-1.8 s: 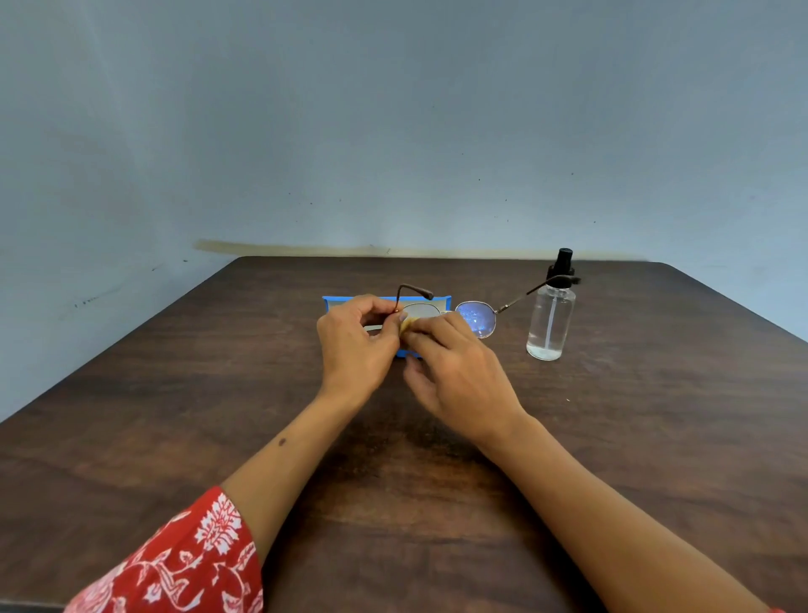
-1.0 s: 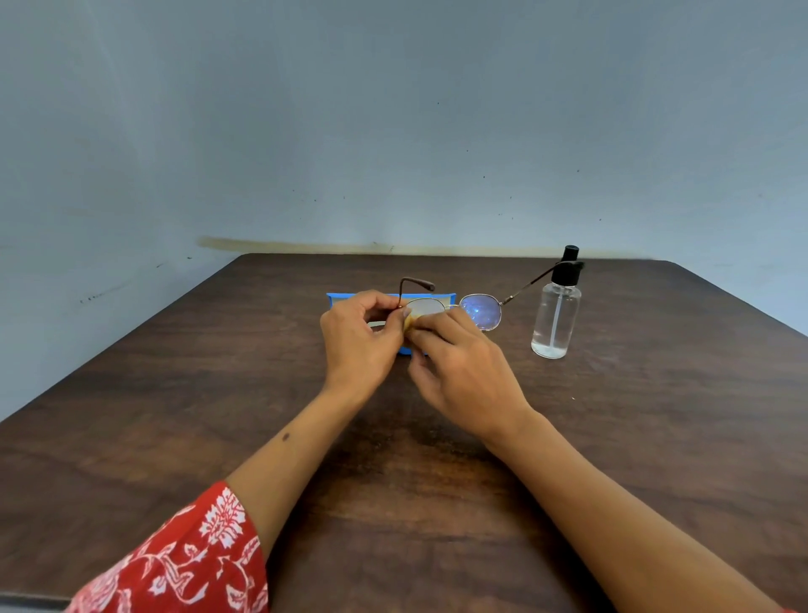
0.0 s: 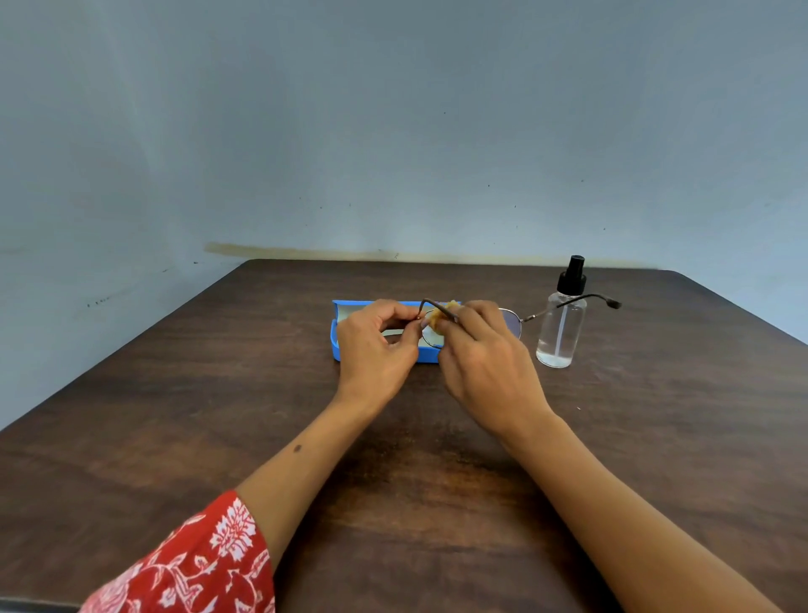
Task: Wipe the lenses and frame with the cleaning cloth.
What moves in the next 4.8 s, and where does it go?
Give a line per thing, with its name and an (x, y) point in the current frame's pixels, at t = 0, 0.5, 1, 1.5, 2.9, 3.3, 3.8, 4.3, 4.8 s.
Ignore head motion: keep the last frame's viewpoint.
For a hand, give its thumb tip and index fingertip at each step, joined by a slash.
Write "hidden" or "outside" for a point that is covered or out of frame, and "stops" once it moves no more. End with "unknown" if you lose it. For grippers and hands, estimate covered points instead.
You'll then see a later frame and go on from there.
yellow cleaning cloth: (441, 315) (434, 325) (436, 324) (454, 300) (452, 306) stops
right hand: (452, 336)/(442, 323) (447, 344)/(437, 331) (449, 340)/(440, 332) (464, 329)/(454, 310) stops

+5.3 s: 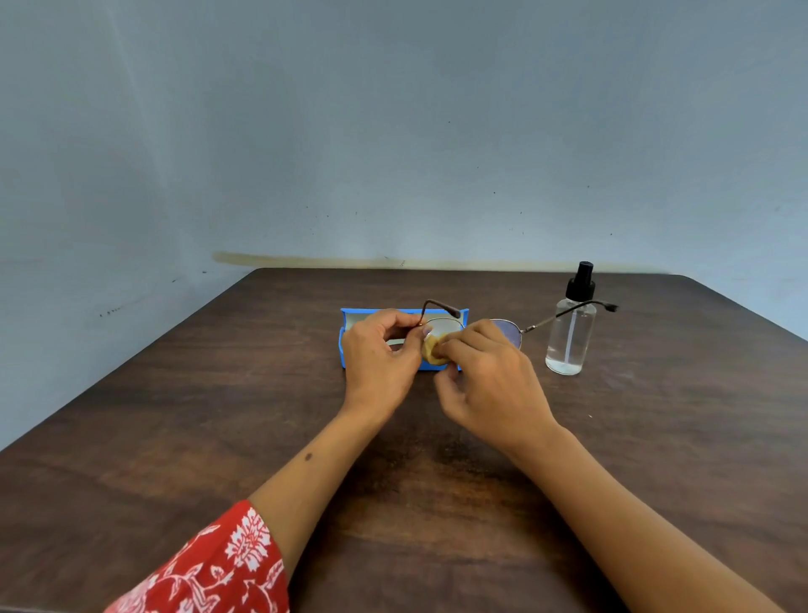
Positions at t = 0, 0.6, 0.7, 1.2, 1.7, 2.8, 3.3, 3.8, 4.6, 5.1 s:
wire-rimmed eyeglasses: (472, 327) (462, 318) (469, 321) (475, 321) (471, 323) (462, 319) (454, 313) (465, 314) (462, 313) (463, 319)
yellow cleaning cloth: (436, 348) (504, 355) (501, 353) (506, 348) (503, 350) (507, 352) (467, 354) (443, 329) (443, 331) (505, 344)
left hand: (424, 326)/(425, 322) (412, 318)/(411, 310) (420, 319)/(418, 311) (422, 319)/(423, 300) (423, 322)/(417, 311) (416, 321)/(411, 311) (406, 317)/(401, 309) (418, 318)/(413, 307) stops
right hand: (451, 367)/(443, 365) (520, 347)/(510, 332) (517, 348)/(509, 346) (519, 344)/(515, 345) (515, 346)/(511, 323) (517, 346)/(513, 324) (467, 356)/(463, 333) (459, 353)/(447, 335) (450, 357)/(449, 342) (507, 343)/(505, 342)

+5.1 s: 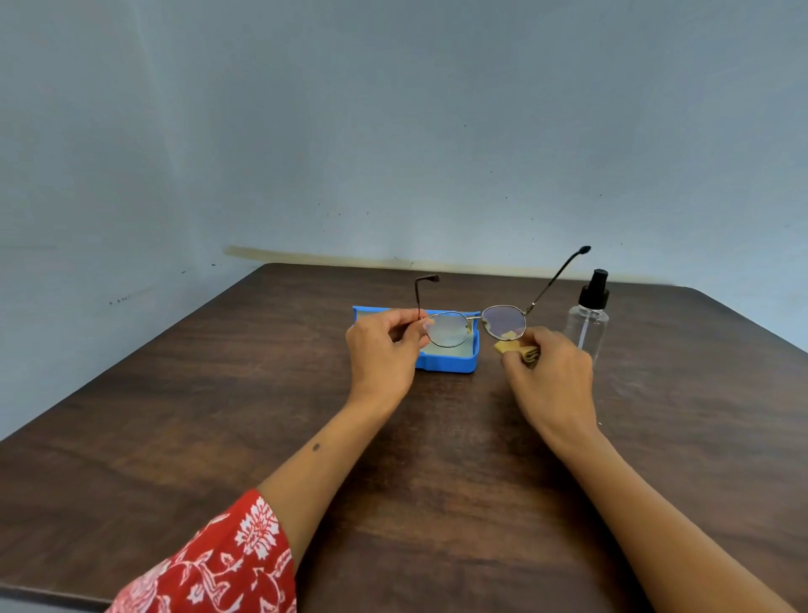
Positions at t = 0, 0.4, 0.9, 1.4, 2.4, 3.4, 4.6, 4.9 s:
wire-rimmed eyeglasses: (475, 321) (482, 320) (465, 315) (485, 315) (473, 309) (476, 321) (494, 320) (494, 319)
yellow cleaning cloth: (515, 348) (519, 348) (497, 365) (461, 320) (445, 345) (504, 363) (464, 314) (463, 311)
left hand: (425, 318)/(423, 308) (431, 318)/(431, 306) (419, 313)/(417, 299) (435, 314)/(435, 299) (420, 306)/(422, 293) (428, 318)/(426, 312) (438, 320)/(439, 303) (439, 320)/(440, 304)
right hand: (517, 347)/(515, 346) (523, 344)/(522, 350) (493, 359)/(491, 364) (470, 341)/(466, 320) (457, 358)/(449, 355) (504, 354)/(515, 327) (474, 348)/(465, 320) (477, 347)/(468, 321)

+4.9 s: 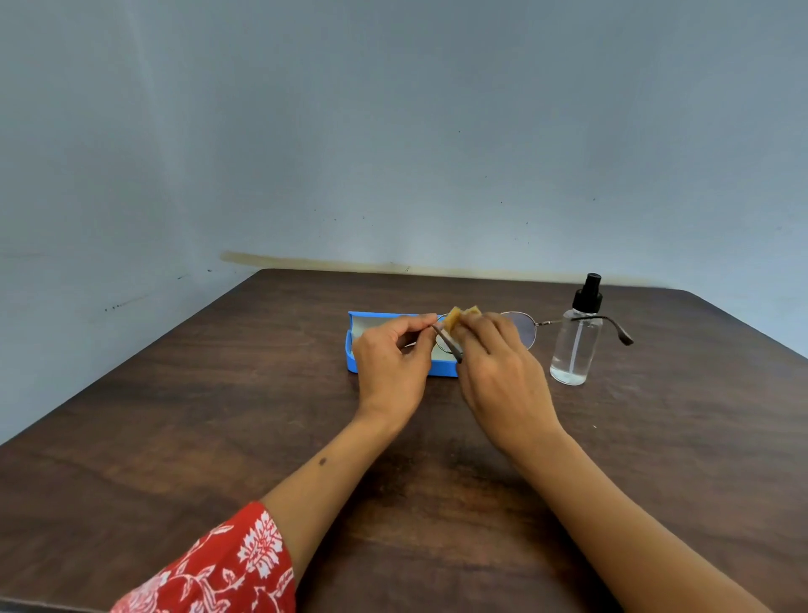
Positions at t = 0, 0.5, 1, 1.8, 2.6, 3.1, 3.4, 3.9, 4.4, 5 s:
yellow cleaning cloth: (458, 317) (456, 320) (456, 320) (465, 317) (454, 331) (459, 321) (450, 337) (449, 335) (461, 325) (461, 322)
left hand: (434, 326)/(435, 310) (432, 328)/(434, 317) (433, 329)/(434, 320) (437, 332)/(439, 323) (432, 333)/(438, 328) (434, 336)/(438, 330) (429, 336)/(435, 332) (430, 336)/(441, 329) stops
right hand: (472, 352)/(463, 327) (472, 350)/(461, 326) (469, 353)/(457, 328) (478, 348)/(469, 327) (469, 354)/(456, 334) (472, 349)/(464, 328) (461, 357)/(444, 340) (467, 354)/(453, 336) (474, 352)/(465, 334) (473, 352)/(464, 328)

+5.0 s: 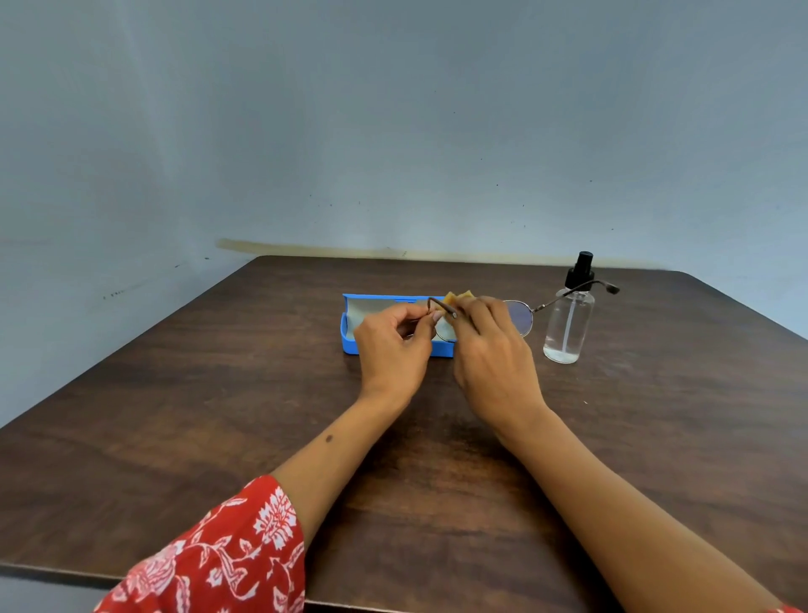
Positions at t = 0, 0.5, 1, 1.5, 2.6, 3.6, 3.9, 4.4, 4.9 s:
yellow cleaning cloth: (456, 301) (453, 306) (440, 322) (440, 321) (449, 305) (441, 320) (450, 304) (447, 309) (437, 321)
right hand: (467, 330)/(459, 307) (463, 331)/(451, 312) (456, 335)/(441, 318) (452, 340)/(437, 326) (458, 329)/(447, 314) (452, 338)/(436, 325) (459, 328)/(445, 309) (458, 334)/(446, 314) (453, 341)/(438, 321)

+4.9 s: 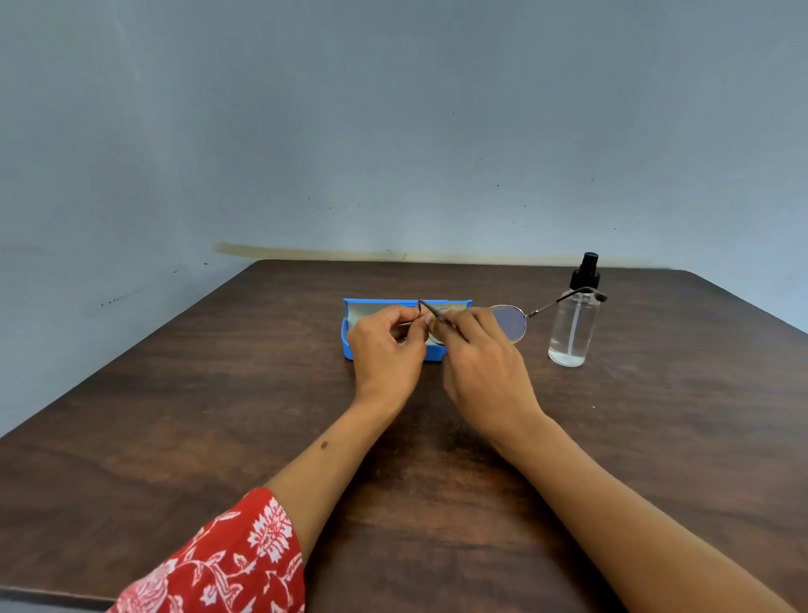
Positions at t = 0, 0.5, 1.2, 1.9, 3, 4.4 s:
wire-rimmed eyeglasses: (477, 319) (474, 316) (466, 311) (466, 319) (476, 323) (453, 318)
yellow cleaning cloth: (438, 325) (432, 332) (438, 332) (430, 330) (435, 329) (505, 337)
left hand: (423, 316)/(428, 316) (419, 315)/(424, 313) (416, 310)/(420, 310) (415, 310)/(419, 306) (424, 314)/(429, 311) (403, 304)/(404, 301)
right hand: (455, 345)/(439, 325) (449, 344)/(434, 327) (458, 348)/(450, 339) (452, 352)/(438, 332) (451, 349)/(435, 330) (521, 342)/(509, 345)

